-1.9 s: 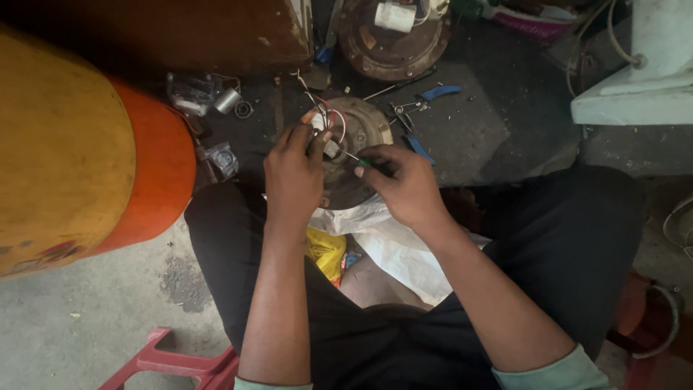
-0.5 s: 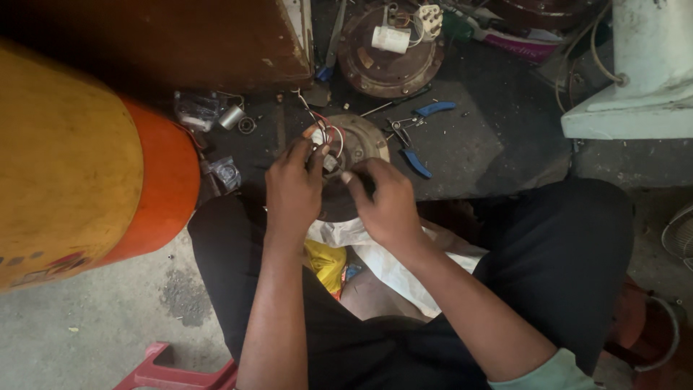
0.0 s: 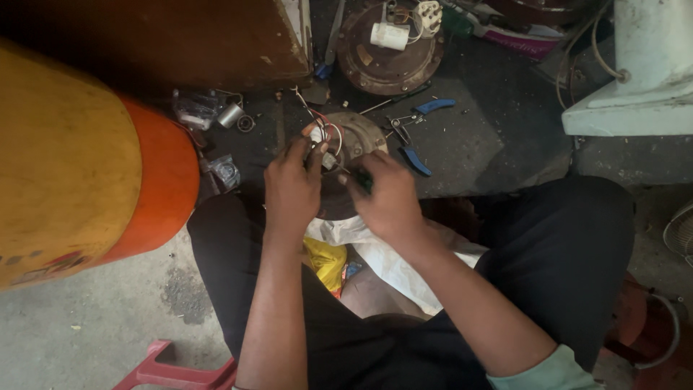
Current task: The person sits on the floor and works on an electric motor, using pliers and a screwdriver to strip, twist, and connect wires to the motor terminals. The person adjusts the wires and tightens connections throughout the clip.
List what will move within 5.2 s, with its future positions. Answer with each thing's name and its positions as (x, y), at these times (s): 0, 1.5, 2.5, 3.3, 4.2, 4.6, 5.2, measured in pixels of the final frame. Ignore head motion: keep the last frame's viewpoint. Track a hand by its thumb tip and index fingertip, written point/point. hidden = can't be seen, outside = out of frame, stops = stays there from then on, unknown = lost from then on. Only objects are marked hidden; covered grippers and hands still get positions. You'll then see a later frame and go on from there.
green-handled screwdriver: (360, 178) (358, 139) (353, 138) (369, 172) stops
left hand: (321, 146)/(314, 140) (319, 146)/(312, 137) (320, 144)/(312, 134) (324, 145)/(313, 128) (327, 143)/(317, 125) stops
right hand: (346, 178)/(353, 171) (341, 156)/(353, 134) (338, 155)/(348, 132) (361, 180)/(365, 163) (362, 182)/(366, 166) (362, 185)/(366, 167) (363, 177)/(365, 163)

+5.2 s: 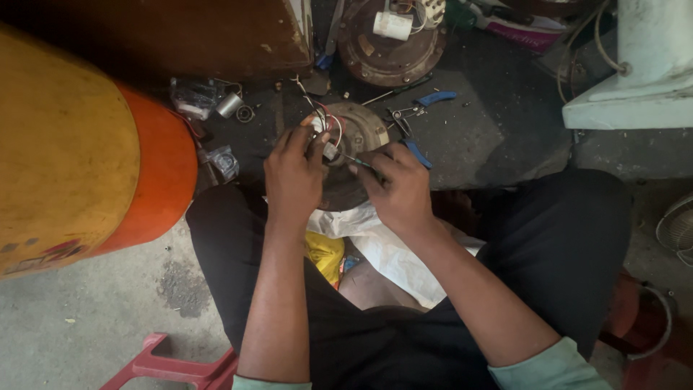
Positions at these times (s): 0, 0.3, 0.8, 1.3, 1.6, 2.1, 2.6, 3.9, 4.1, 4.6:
green-handled screwdriver: (367, 166) (366, 167) (363, 167) (358, 168) (359, 170) (359, 170) (358, 168) (351, 163) (352, 166) (347, 161)
right hand: (359, 170)/(361, 156) (354, 170)/(357, 155) (352, 169)/(357, 157) (346, 174)/(352, 161) (349, 177)/(352, 161) (346, 177)/(352, 161) (347, 174)/(354, 159) (343, 155)/(352, 147) (342, 166)/(351, 152) (342, 160)/(347, 156)

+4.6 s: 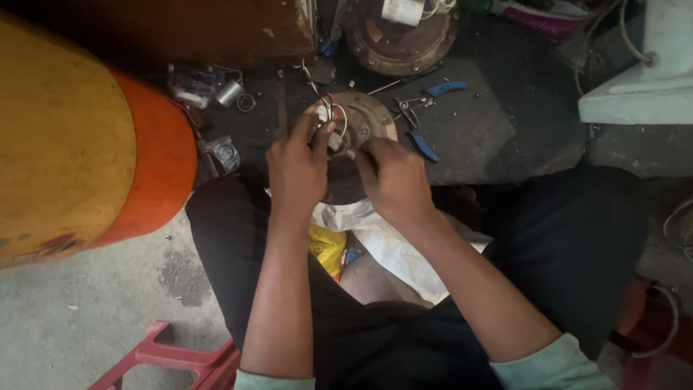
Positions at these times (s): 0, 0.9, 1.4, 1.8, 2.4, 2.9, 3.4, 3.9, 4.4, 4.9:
right hand: (356, 156)/(362, 151) (357, 164)/(365, 147) (356, 163)/(364, 148) (357, 155)/(362, 149) (359, 159)/(368, 146) (353, 162)/(362, 148) (354, 159)/(362, 146) (350, 162)/(360, 145) (347, 154)/(357, 144) (349, 143)/(355, 150)

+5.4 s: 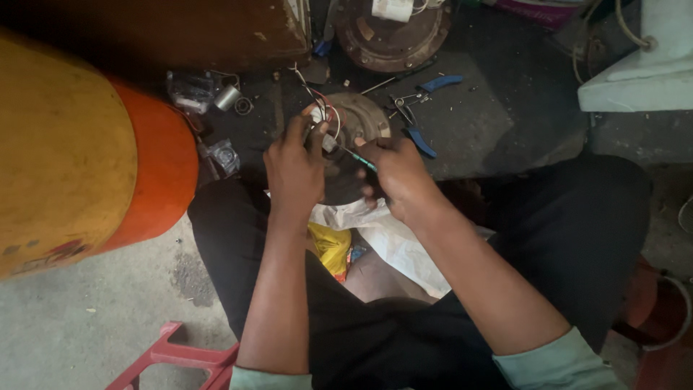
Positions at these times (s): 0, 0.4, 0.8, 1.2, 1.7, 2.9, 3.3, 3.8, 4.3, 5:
left hand: (321, 125)/(313, 118) (320, 126)/(313, 113) (322, 124)/(313, 106) (321, 122)/(313, 105) (323, 121)/(314, 105) (324, 122)/(316, 108) (325, 120)/(316, 108) (325, 121)/(316, 108) (325, 120)/(316, 106) (325, 120)/(315, 102)
right hand: (356, 140)/(357, 160) (349, 161)/(356, 150) (351, 159)/(355, 150) (350, 152)/(351, 151) (347, 157)/(349, 148) (353, 158)/(355, 151) (350, 155)/(353, 147) (351, 153)/(357, 140) stops

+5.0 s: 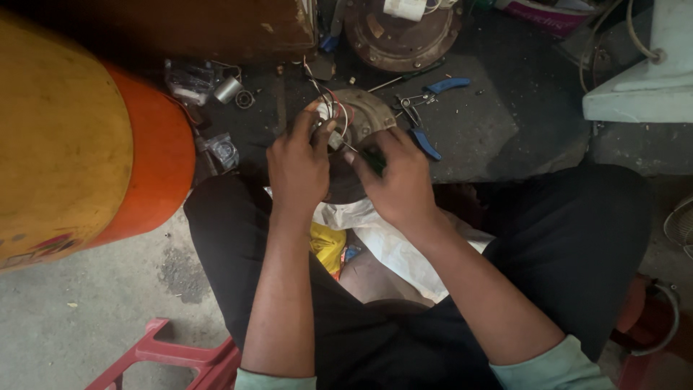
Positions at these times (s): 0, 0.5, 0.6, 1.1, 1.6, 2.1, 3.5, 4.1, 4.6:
green-handled screwdriver: (367, 157) (374, 156) (382, 146) (392, 121) (387, 110) (396, 133) (388, 132) stops
red, white and black motor wires: (327, 97) (327, 97) (327, 97) (352, 110) (351, 111) (362, 133) (354, 130) stops
left hand: (330, 123)/(320, 104) (330, 128)/(322, 104) (333, 133)/(324, 111) (342, 144)/(332, 120) (344, 145)/(331, 115) (345, 138)/(330, 115) (346, 147)/(341, 141) (346, 144)/(349, 134) (350, 139)/(350, 136)
right hand: (353, 156)/(364, 145) (367, 165)/(374, 147) (372, 158)/(380, 140) (362, 130)/(363, 107) (357, 126)/(361, 87) (376, 148)/(372, 134) (364, 148)/(364, 134) stops

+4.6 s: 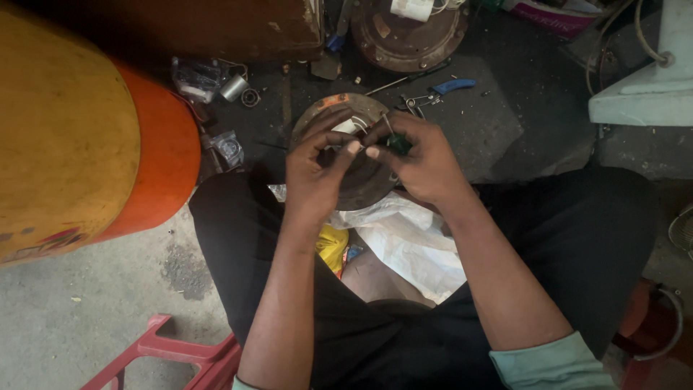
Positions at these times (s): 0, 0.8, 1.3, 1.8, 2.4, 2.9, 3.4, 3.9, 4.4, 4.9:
red, white and black motor wires: (362, 140) (360, 141) (354, 141) (354, 138) (354, 141) (353, 138) (351, 134) stops
left hand: (358, 146)/(358, 142) (354, 147)/(355, 142) (347, 145)/(351, 136) (347, 144)/(351, 132) (354, 149)/(351, 142) (351, 137)/(344, 134) (346, 131)/(342, 134) (337, 137)/(333, 120) (341, 144)/(333, 136) (337, 142)/(332, 135)
right hand: (368, 156)/(369, 143) (365, 152)/(367, 140) (359, 153)/(360, 139) (361, 150)/(363, 141) (358, 155)/(357, 146) (357, 154)/(356, 139) (355, 150)/(355, 135) (356, 142)/(359, 130) (354, 150)/(353, 133) (356, 144)/(356, 131)

